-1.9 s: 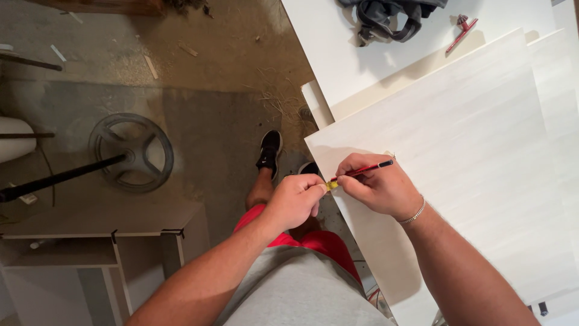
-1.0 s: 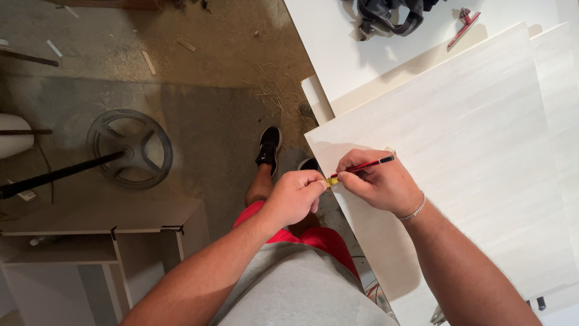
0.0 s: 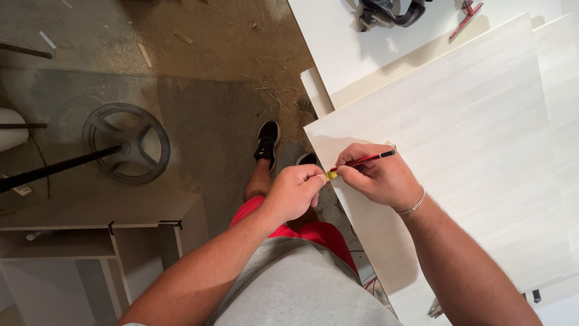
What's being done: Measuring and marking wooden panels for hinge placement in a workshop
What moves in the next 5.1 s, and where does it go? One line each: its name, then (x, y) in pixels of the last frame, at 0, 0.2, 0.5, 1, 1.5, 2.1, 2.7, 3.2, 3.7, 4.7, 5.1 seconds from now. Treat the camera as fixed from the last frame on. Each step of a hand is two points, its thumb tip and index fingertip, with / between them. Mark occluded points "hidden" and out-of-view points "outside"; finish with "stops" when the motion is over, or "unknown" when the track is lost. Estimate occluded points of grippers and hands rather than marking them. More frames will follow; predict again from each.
yellow and black tape measure: (331, 175) (331, 174) (332, 175) (332, 175) (331, 174) (330, 175) (363, 226) (368, 268) (403, 301) (413, 312) (411, 321)
red pencil: (364, 160) (364, 160) (366, 159) (365, 159) (363, 158) (370, 155) (547, 312) outside outside outside (469, 325)
left hand: (323, 179)/(328, 187) (323, 179)/(328, 187) (323, 179)/(328, 187) (323, 179)/(328, 188) (322, 179)/(327, 188) (320, 180)/(325, 188) (338, 236)/(342, 240) (342, 276)/(344, 280) (377, 309)/(379, 318) (390, 321)/outside (391, 322)/outside
right hand: (342, 168)/(339, 169) (342, 168)/(339, 169) (344, 167)/(339, 168) (343, 167)/(339, 169) (341, 166)/(337, 168) (347, 167)/(342, 166) (508, 289)/(504, 283) outside (474, 319)/(473, 316) (494, 311)/(495, 308) (443, 319)/(441, 316)

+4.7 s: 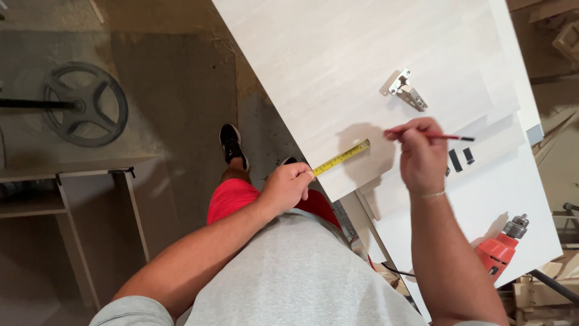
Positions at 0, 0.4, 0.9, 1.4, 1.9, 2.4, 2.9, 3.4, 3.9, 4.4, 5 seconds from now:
yellow and black tape measure: (333, 163) (326, 164) (326, 165) (325, 166) (319, 171) (317, 171) (317, 171) (318, 170) (318, 170) (322, 176) (320, 176)
red pencil: (432, 137) (377, 146) (377, 149) (374, 150) (346, 159) (341, 158) stops
right hand: (403, 131)/(404, 127) (352, 147)/(351, 145) (353, 149)/(350, 148) (349, 151)/(347, 150) (328, 164)/(323, 160) stops

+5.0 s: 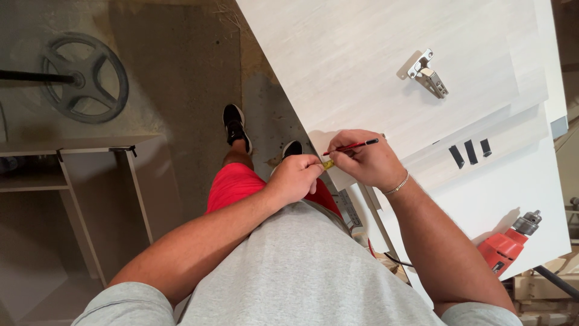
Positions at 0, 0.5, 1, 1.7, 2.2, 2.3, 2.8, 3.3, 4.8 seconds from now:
yellow and black tape measure: (327, 165) (328, 164) (327, 164) (339, 164) (192, 154) (143, 206) (169, 104) (218, 61) outside
red pencil: (352, 146) (352, 146) (352, 146) (389, 139) (349, 141) (305, 133) (186, 64) outside outside
left hand: (320, 167)/(326, 176) (320, 167)/(326, 175) (319, 166)/(326, 176) (320, 172)/(324, 180) (241, 190)/(270, 216) (159, 238)/(231, 258) outside outside outside
right hand: (332, 155)/(331, 152) (333, 155)/(332, 153) (333, 155)/(332, 154) (361, 140)/(359, 137) (333, 134)/(322, 117) (291, 138)/(275, 115) (148, 68)/(149, 59) outside outside

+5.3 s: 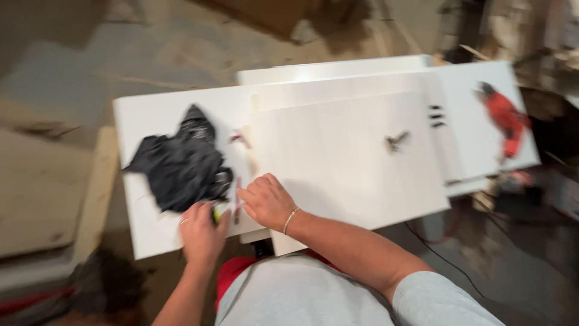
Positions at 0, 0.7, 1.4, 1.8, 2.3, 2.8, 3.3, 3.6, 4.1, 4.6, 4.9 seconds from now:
metal cabinet hinge: (396, 140) (392, 144) (311, 242) (313, 239) (314, 245) stops
left hand: (226, 213)/(213, 206) (252, 224)/(247, 223) (306, 246)/(306, 230) (308, 237)/(312, 232) (312, 235)/(312, 232) (312, 234)/(308, 233) (309, 235)/(306, 230) (309, 235)/(305, 229) (310, 235)/(306, 229) (311, 236)/(307, 230) (315, 240)/(311, 230)
right hand: (251, 200)/(249, 197) (400, 148)/(402, 148) (308, 259)/(313, 254) (313, 254)/(315, 250) (318, 256)/(317, 254) (316, 259)/(315, 257) (314, 258)/(314, 257) (314, 258)/(314, 258) (315, 262)/(315, 259) (315, 266)/(313, 263) (315, 267)/(312, 270)

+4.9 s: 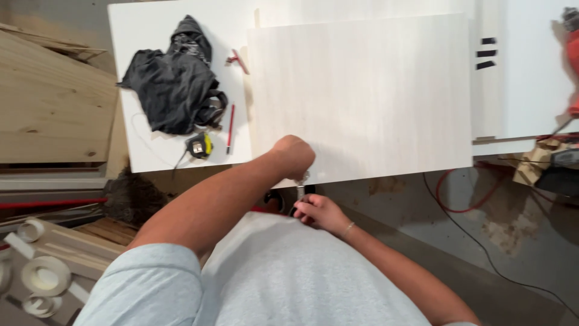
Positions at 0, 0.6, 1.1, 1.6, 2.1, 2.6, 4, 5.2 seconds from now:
metal cabinet hinge: (301, 186) (297, 184) (296, 181) (295, 179) (295, 181) (297, 176) (212, 70) (212, 70)
black cloth: (175, 83) (175, 83) (175, 83) (175, 83) (175, 83) (175, 83) (154, 72) (204, 30)
metal hinge-boring drill bit: hidden hidden hidden hidden hidden hidden (214, 117) (223, 73)
left hand: (301, 177)/(298, 167) (301, 177)/(296, 169) (296, 175)/(293, 169) (294, 173)/(292, 168) (300, 174)/(296, 165) (293, 169)/(296, 167) (185, 75)/(157, 54) (232, 78)/(221, 87)
right hand: (298, 204)/(295, 207) (300, 203)/(298, 211) (303, 197)/(298, 206) (303, 191)/(298, 202) (299, 200)/(294, 200) (300, 196)/(296, 199) (314, 185)/(310, 187) (550, 105)/(558, 106)

